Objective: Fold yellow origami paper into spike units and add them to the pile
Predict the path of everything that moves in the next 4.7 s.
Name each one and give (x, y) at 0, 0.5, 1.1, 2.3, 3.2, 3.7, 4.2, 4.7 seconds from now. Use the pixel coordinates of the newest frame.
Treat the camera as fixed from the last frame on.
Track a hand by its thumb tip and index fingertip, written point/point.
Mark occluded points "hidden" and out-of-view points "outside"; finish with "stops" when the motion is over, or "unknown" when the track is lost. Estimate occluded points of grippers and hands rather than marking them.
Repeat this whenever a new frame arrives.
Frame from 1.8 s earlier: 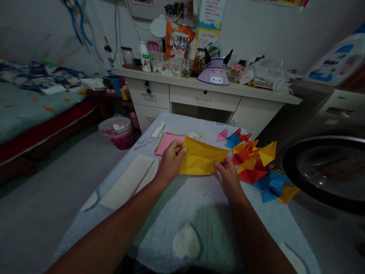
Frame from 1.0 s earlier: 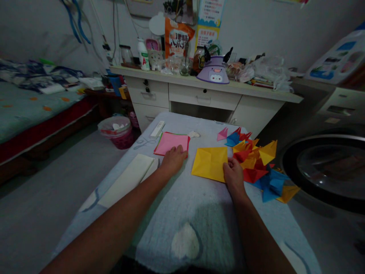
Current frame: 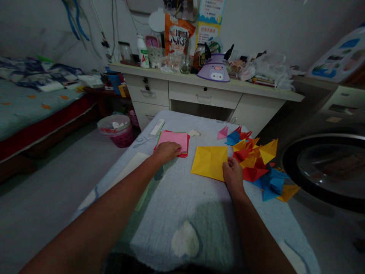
yellow origami sheet: (209, 162) (209, 163) (209, 163) (209, 163) (210, 166) (215, 167) (206, 172) (206, 171)
left hand: (179, 153)/(180, 151) (177, 146)/(178, 148) (187, 155)/(186, 147) (175, 156)/(164, 142) (169, 156)/(165, 143) (167, 155)/(165, 144) stops
right hand: (224, 163)/(222, 159) (224, 163)/(222, 159) (223, 163)/(222, 159) (223, 163)/(222, 160) (224, 167)/(224, 155) (228, 167)/(225, 150) (203, 161)/(201, 151) (186, 159)/(183, 152)

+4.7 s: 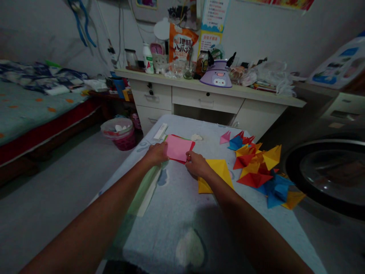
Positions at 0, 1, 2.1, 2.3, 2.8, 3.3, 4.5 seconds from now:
yellow origami sheet: (216, 175) (216, 175) (216, 175) (216, 175) (216, 175) (213, 177) (206, 181)
left hand: (168, 158)/(168, 147) (167, 159)/(168, 143) (165, 158)/(167, 147) (164, 157)/(166, 146) (177, 161)/(186, 153) (199, 183)/(203, 183) (190, 183)/(190, 165)
right hand: (189, 164)/(186, 157) (196, 147)/(193, 139) (190, 153)/(189, 149) (188, 153)/(188, 150) (210, 161)/(209, 155) (219, 196)/(217, 169) (220, 186)/(219, 178)

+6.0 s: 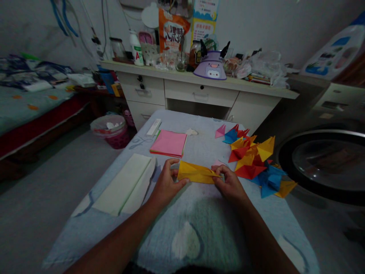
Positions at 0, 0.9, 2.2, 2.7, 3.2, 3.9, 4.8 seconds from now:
yellow origami sheet: (197, 173) (196, 177) (197, 177) (197, 177) (198, 179) stops
left hand: (188, 179)/(180, 163) (185, 171)/(185, 172) (184, 171)/(183, 172) (181, 169)/(181, 172) (182, 172)/(183, 176) (182, 174)/(186, 171) (187, 191)/(186, 178)
right hand: (214, 177)/(218, 178) (213, 174)/(213, 175) (214, 172)/(215, 174) (214, 171)/(216, 174) (212, 172)/(215, 166) (212, 174)/(211, 169) (202, 187)/(211, 175)

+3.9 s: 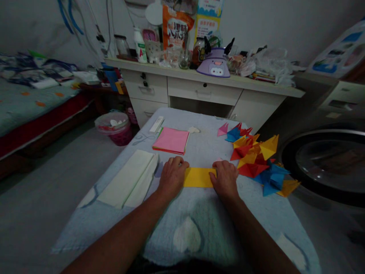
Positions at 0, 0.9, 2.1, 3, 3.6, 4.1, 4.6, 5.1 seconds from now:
yellow origami sheet: (199, 177) (200, 176) (199, 176) (200, 169) (200, 174) (199, 179) (198, 173) (199, 172)
left hand: (184, 171)/(188, 168) (189, 187)/(188, 175) (182, 187)/(184, 160) (189, 182)/(186, 158) (184, 174)/(188, 165) (183, 183)/(187, 182) (186, 183)/(187, 180) (184, 174)/(182, 155)
right hand: (213, 171)/(213, 167) (203, 184)/(212, 172) (220, 175)/(218, 164) (214, 177)/(207, 176) (215, 175)/(218, 177) (209, 186)/(206, 183) (210, 184)/(208, 182) (210, 177)/(215, 182)

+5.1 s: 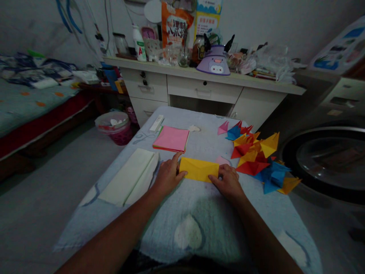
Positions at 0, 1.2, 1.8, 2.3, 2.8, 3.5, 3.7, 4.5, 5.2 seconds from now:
left hand: (184, 172)/(183, 154) (181, 177)/(184, 176) (183, 174)/(182, 174) (187, 167)/(184, 168) (187, 168)/(184, 170) (187, 166)/(185, 169) (186, 166)/(184, 170) (185, 167)/(184, 172) (185, 170)/(188, 164)
right hand: (210, 176)/(216, 180) (211, 174)/(213, 165) (216, 169)/(214, 158) (213, 169)/(212, 166) (218, 165)/(217, 168) (217, 166)/(217, 169) (217, 166)/(218, 169) (213, 166)/(212, 170) (212, 169)/(213, 169)

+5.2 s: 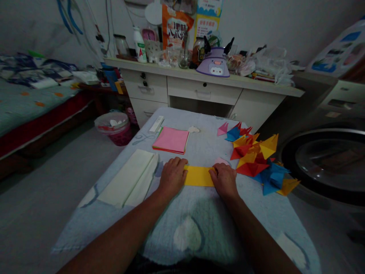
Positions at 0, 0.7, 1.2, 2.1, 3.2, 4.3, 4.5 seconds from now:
yellow origami sheet: (198, 176) (198, 175) (200, 176) (198, 175) (202, 168) (201, 174) (201, 174)
left hand: (185, 171)/(187, 165) (194, 183)/(191, 177) (184, 183)/(186, 176) (177, 185)/(182, 155) (181, 175)/(186, 176) (190, 185)/(193, 184) (190, 188)/(195, 183)
right hand: (212, 170)/(213, 170) (196, 181)/(205, 174) (209, 183)/(217, 169) (219, 177)/(217, 163) (229, 171)/(227, 170) (212, 186)/(204, 179) (212, 185)/(204, 181)

